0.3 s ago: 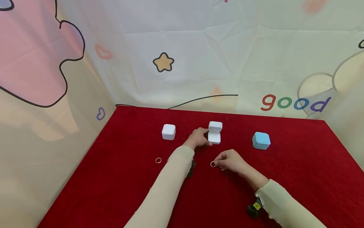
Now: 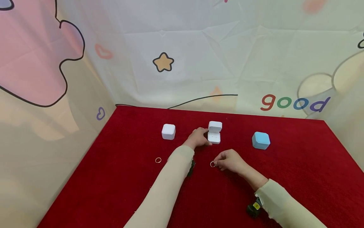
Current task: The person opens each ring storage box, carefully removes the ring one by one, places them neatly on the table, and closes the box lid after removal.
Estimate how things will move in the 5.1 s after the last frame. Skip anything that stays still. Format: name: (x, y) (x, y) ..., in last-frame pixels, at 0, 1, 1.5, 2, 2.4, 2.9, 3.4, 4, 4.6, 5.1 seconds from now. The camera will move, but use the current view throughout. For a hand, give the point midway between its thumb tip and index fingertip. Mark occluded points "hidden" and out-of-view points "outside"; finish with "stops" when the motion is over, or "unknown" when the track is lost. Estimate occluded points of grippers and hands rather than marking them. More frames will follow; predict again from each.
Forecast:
right hand: (214, 161) (213, 161) (213, 161) (214, 161) (213, 161) (216, 152) (221, 138) (222, 132) (222, 127) (222, 126)

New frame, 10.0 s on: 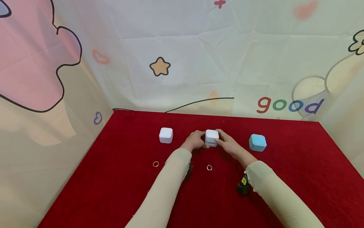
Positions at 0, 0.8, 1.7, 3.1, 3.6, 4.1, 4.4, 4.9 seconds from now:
left hand: (207, 138) (207, 137) (208, 137) (207, 138) (205, 135) (208, 130) (211, 131) (217, 133)
right hand: (214, 133) (213, 134) (213, 135) (216, 134) (221, 132) (229, 132) (233, 133) (239, 134)

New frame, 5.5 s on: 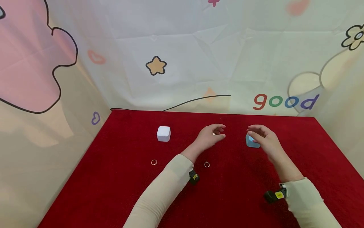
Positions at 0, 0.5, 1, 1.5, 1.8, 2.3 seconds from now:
left hand: (224, 130) (234, 131) (237, 132) (242, 134) (244, 134) (246, 136)
right hand: (245, 129) (251, 129) (255, 128) (258, 130) (256, 132) (255, 134)

